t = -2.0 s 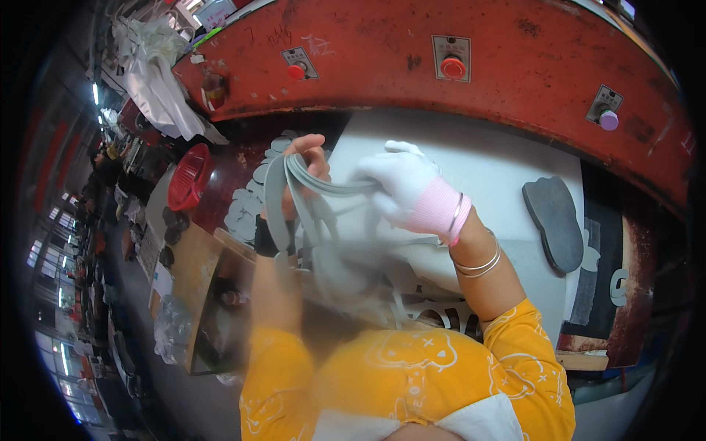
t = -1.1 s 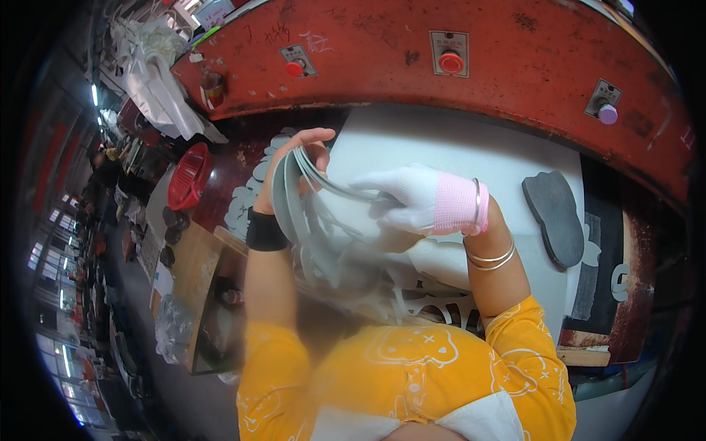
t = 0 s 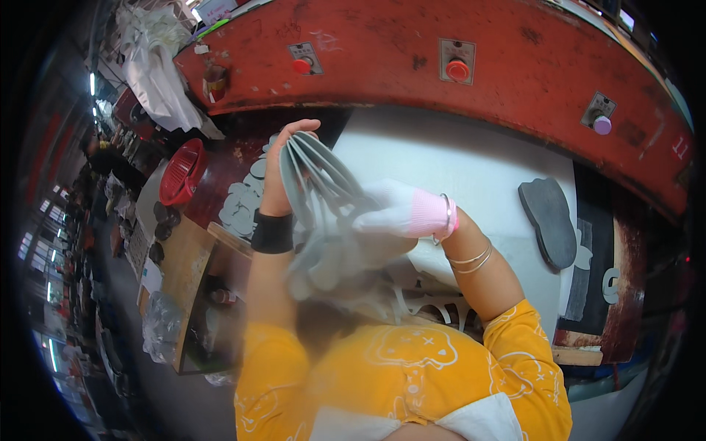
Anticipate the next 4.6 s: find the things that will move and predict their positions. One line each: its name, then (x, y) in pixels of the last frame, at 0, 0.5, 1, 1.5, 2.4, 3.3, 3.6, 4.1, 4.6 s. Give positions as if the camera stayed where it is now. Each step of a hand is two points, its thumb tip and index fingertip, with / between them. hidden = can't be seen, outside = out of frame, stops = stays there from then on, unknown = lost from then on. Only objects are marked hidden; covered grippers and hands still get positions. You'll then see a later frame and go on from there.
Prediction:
bunch of grey die-cut pieces: (320, 204) (308, 202) (316, 178) (353, 203) (378, 238) (376, 239) (376, 237) (380, 249) (376, 242)
left hand: (305, 142)/(312, 120) (315, 170)/(311, 120) (300, 156)/(298, 135) (381, 235)/(391, 198) (354, 231)/(350, 222) (375, 213)/(377, 192) (376, 214)/(377, 203) (352, 236)/(358, 220) (360, 281)/(360, 270)
right hand: (354, 226)/(341, 212) (362, 233)/(331, 210) (386, 151)/(384, 118) (436, 215)/(429, 200) (413, 233)/(416, 206) (425, 225)/(416, 213) (424, 224)/(409, 204) (419, 237)/(407, 207) (417, 245)/(407, 227)

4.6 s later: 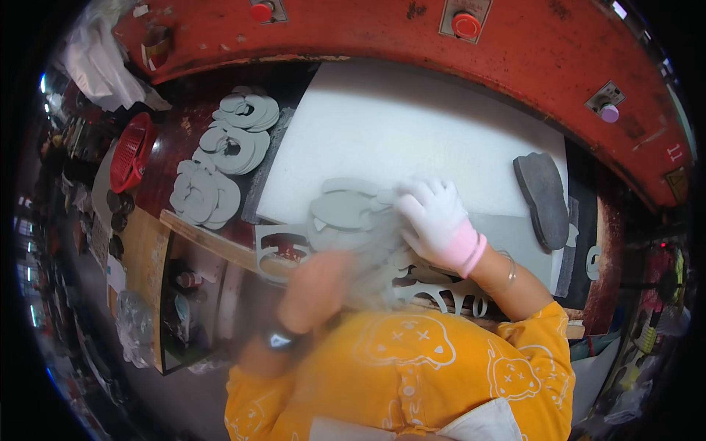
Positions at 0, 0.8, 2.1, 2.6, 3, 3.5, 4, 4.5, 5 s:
bunch of grey die-cut pieces: (359, 226) (376, 225) (367, 246) (373, 232) (378, 233) (407, 165) (390, 155) (303, 179) (295, 172)
left hand: (343, 272)/(342, 261) (334, 227)/(346, 219) (347, 265)/(356, 234) (345, 228)/(353, 194) (364, 225)/(374, 183) (380, 180)/(377, 147) (380, 155)/(372, 127) (300, 108)/(301, 100) (276, 104)/(286, 104)
right hand: (406, 227)/(396, 207) (407, 217)/(404, 192) (417, 269)/(409, 257) (408, 219)/(408, 188) (401, 224)/(406, 203) (423, 164)/(416, 124) (401, 172)/(411, 108) (417, 186)/(417, 146) (387, 201)/(387, 152)

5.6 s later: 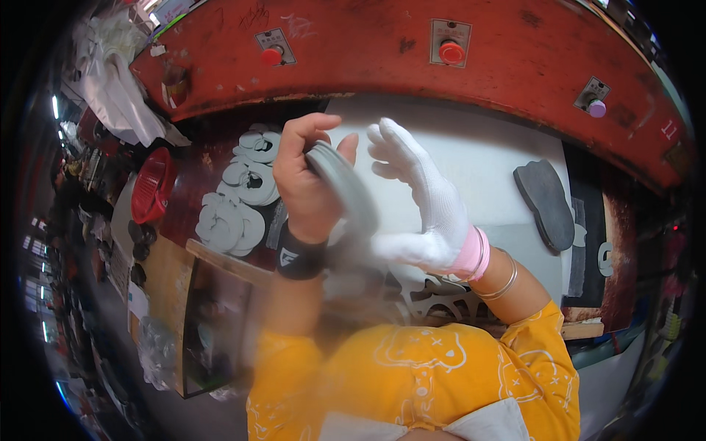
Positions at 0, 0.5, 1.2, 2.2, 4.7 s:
bunch of grey die-cut pieces: (344, 193) (326, 191) (283, 146) (273, 150) (273, 150)
grey scrap sheet with cut-out holes: (419, 287) (419, 287) (419, 287) (444, 319) outside
left hand: (350, 144)/(333, 122) (307, 192)/(304, 169) (293, 130)/(297, 115) (185, 216)/(188, 206) (538, 370)/(537, 363)
right hand: (364, 230)/(385, 122) (350, 187)/(335, 143) (539, 235)/(548, 214) (538, 300)/(541, 286) outside

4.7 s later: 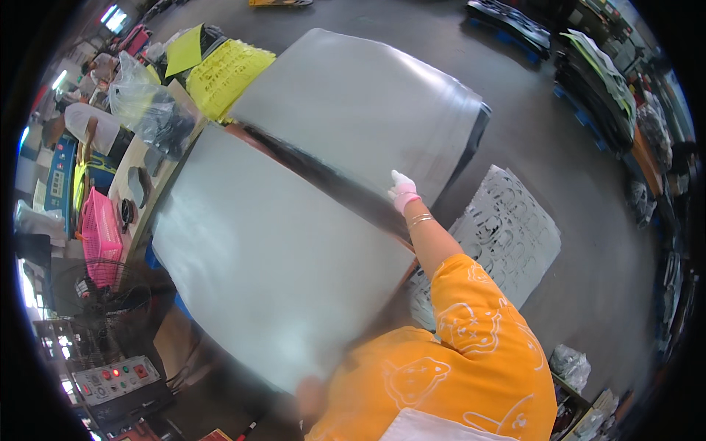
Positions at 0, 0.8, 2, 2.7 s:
large uncut grey sheet: (359, 112) (373, 32) hidden outside
left hand: (315, 381)/(313, 377) (275, 295)/(239, 288) outside outside
right hand: (388, 180)/(392, 176) (397, 53)/(411, 55) unknown

